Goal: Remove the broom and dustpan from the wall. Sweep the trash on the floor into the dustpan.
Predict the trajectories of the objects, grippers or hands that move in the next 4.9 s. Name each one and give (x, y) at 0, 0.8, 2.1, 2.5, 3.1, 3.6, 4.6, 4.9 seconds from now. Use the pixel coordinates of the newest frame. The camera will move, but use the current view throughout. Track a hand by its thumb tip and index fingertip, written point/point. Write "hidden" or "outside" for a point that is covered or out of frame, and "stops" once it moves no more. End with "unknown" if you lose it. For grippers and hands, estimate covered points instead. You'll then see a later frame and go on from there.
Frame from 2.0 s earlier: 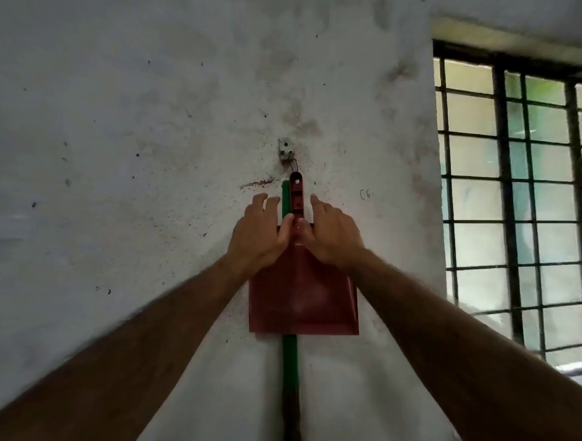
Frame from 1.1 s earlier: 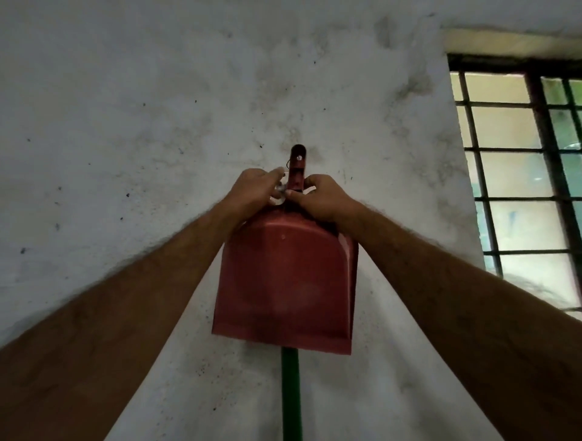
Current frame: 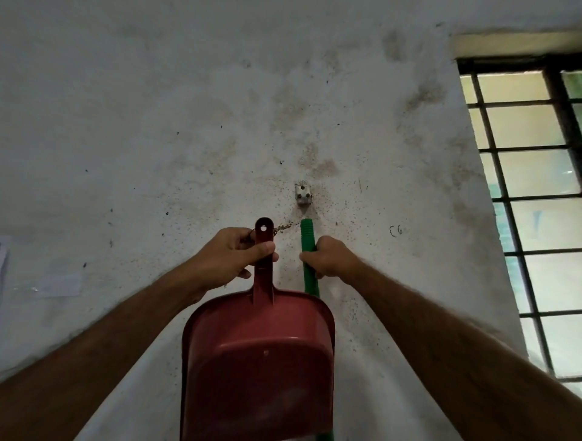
red plastic dustpan: (259, 359) outside hidden hidden hidden hidden hidden hidden
straw broom with green handle: (311, 284) outside hidden hidden hidden hidden hidden hidden
left hand: (272, 243)/(273, 246) (347, 394)/(319, 384) unknown
right hand: (301, 256)/(312, 256) (339, 308)/(353, 307) unknown

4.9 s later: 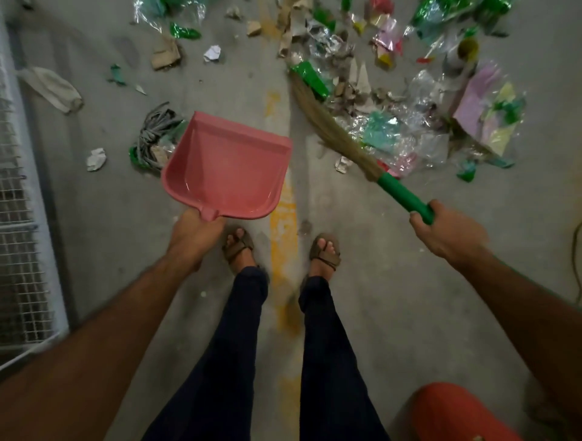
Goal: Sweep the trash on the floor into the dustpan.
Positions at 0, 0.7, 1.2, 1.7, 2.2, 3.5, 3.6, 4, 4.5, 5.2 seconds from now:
red plastic dustpan: (227, 168) (232, 189) (175, 186) (128, 214) (44, 246) (39, 189) (45, 183) (43, 154) (35, 123) outside
straw broom with green handle: (400, 193) (438, 227) (367, 260) (379, 205) (181, 230) (248, 204) (263, 185) (246, 154) (228, 116) (119, 136)
left hand: (224, 216)/(219, 223) (234, 240)/(231, 245) (190, 242)/(192, 251) (149, 262)/(146, 271) (74, 290)/(78, 298) (67, 237)/(60, 241) (71, 226)/(69, 237) (72, 205)/(72, 211) (62, 172)/(63, 177) outside
right hand: (413, 213)/(429, 217) (451, 239)/(468, 238) (380, 277)/(391, 271) (394, 228)/(421, 233) (195, 243)/(212, 240) (256, 211)/(272, 210) (274, 195)/(289, 195) (254, 171)/(277, 177) (240, 131)/(258, 135) (129, 147)/(147, 147)

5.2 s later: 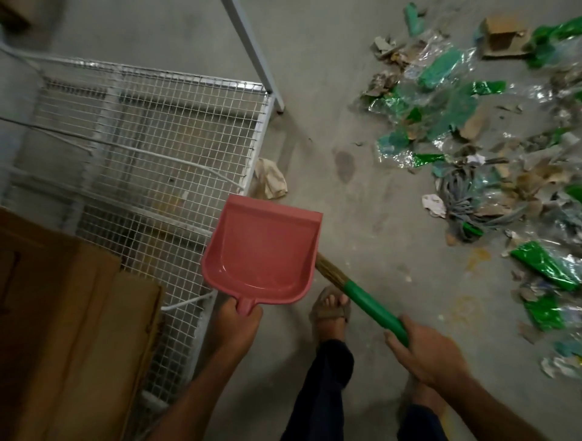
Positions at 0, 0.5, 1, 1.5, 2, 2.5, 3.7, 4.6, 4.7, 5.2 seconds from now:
red plastic dustpan: (264, 252) (267, 247) (291, 211) (323, 174) (306, 136) (392, 124) (471, 156) (436, 106) (454, 104) (559, 108)
straw broom with green handle: (368, 306) (434, 287) (409, 290) (518, 274) (388, 186) (535, 204) outside (562, 228) outside outside
beige cloth scrap: (270, 178) (320, 106) (343, 104) (343, 104) (343, 104) (343, 104) (343, 104) (489, 119) (510, 133) outside
left hand: (256, 303)/(250, 314) (262, 299)/(257, 304) (284, 263)/(282, 264) (313, 228)/(310, 232) (300, 186)/(295, 193) (384, 175)/(376, 180) (467, 182)/(446, 189) (422, 129)/(405, 143) (438, 123)/(417, 141) (518, 133)/(497, 139)
right hand: (385, 332)/(396, 331) (431, 318)/(441, 333) (421, 324)/(434, 323) (531, 301)/(545, 310) (396, 208)/(406, 210) (538, 219)/(547, 233) outside (564, 253)/(569, 266) outside outside

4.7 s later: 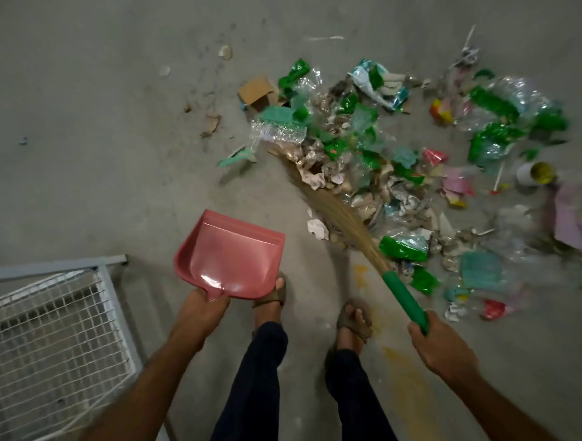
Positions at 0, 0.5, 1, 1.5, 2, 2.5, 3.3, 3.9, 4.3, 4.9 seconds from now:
red plastic dustpan: (231, 256) (299, 227) (289, 227) (336, 241) (294, 223) (178, 220) (219, 173) (229, 179) (188, 205) (131, 197)
straw broom with green handle: (400, 293) (475, 340) (448, 391) (540, 374) (443, 390) (258, 237) (388, 296) (372, 357) (374, 311) (248, 226)
coil of grey cord: (342, 215) (342, 215) (342, 215) (415, 194) (412, 195) (412, 195) (412, 195) hidden hidden hidden
beige cloth scrap: (311, 176) (412, 170) (431, 158) stops
left hand: (226, 289)/(224, 306) (283, 268)/(275, 278) (278, 274)/(267, 278) (319, 286)/(310, 290) (282, 275)/(275, 280) (181, 270)/(180, 276) (204, 217)/(199, 227) (214, 228)/(208, 233) (176, 251)/(176, 257) (134, 236)/(136, 247)
right hand: (411, 322)/(421, 328) (484, 384)/(492, 389) (470, 428)/(474, 419) (562, 415)/(573, 415) outside/(479, 438) (261, 245)/(273, 241) (387, 322)/(393, 338) (382, 400)/(389, 393) (384, 339)/(397, 352) (256, 247)/(270, 249)

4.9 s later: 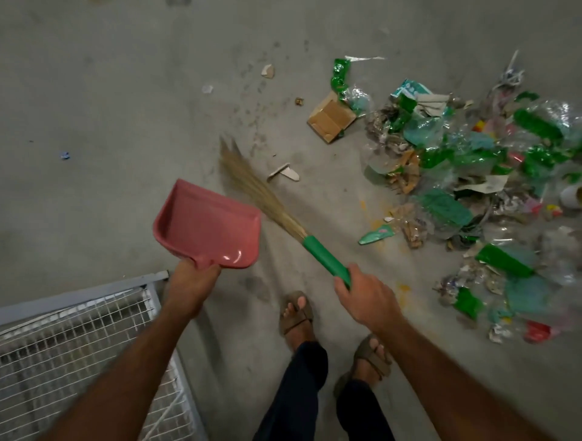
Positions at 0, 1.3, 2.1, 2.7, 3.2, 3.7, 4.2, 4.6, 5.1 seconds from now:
red plastic dustpan: (209, 225) (185, 97) (247, 39) outside outside outside outside outside outside
straw broom with green handle: (325, 256) (257, 146) (341, 176) (357, 181) (355, 215) (286, 173) (391, 198) (393, 229) (293, 112)
small brown cardboard box: (331, 117) (331, 117) (341, 86) (383, 47) (414, 72) (425, 46) (406, 131) (410, 161) (410, 161)
left hand: (215, 267)/(211, 275) (180, 139)/(179, 147) (219, 68)/(216, 72) outside (281, 11)/(279, 10) outside outside outside outside
right hand: (337, 279)/(347, 280) (263, 163)/(274, 163) (328, 189)/(330, 202) (333, 200)/(334, 212) (339, 225)/(342, 244) (272, 186)/(274, 210) (376, 209)/(376, 234) (371, 248)/(363, 283) (278, 122)/(289, 142)

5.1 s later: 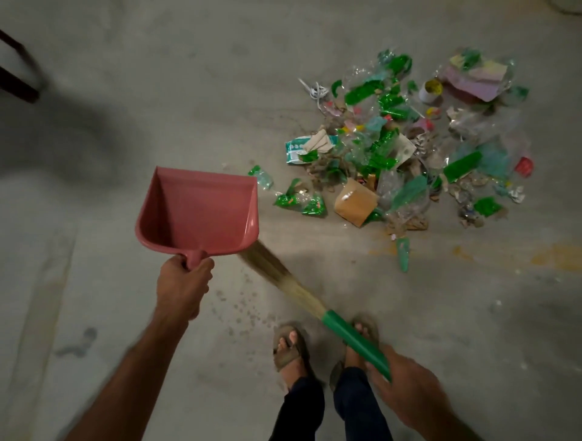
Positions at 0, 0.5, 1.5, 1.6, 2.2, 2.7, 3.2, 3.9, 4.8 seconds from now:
red plastic dustpan: (200, 213) (194, 203) (240, 98) (244, 98) (221, 61) (221, 29) (266, 4) outside outside
straw broom with green handle: (347, 334) (340, 244) (346, 272) (364, 263) (259, 200) (313, 143) (271, 124) (353, 135) (353, 66)
left hand: (208, 261)/(207, 264) (197, 250)/(195, 254) (227, 137)/(222, 140) (228, 136)/(223, 139) (199, 96)/(193, 99) (198, 61)/(194, 62) (242, 29)/(237, 33) outside outside
right hand: (367, 363)/(376, 352) (340, 257)/(353, 266) (353, 286)/(364, 299) (364, 283)/(374, 299) (263, 212)/(278, 218) (307, 147)/(311, 170) (270, 129)/(278, 144) (344, 146)/(339, 157) (337, 67)/(327, 80)

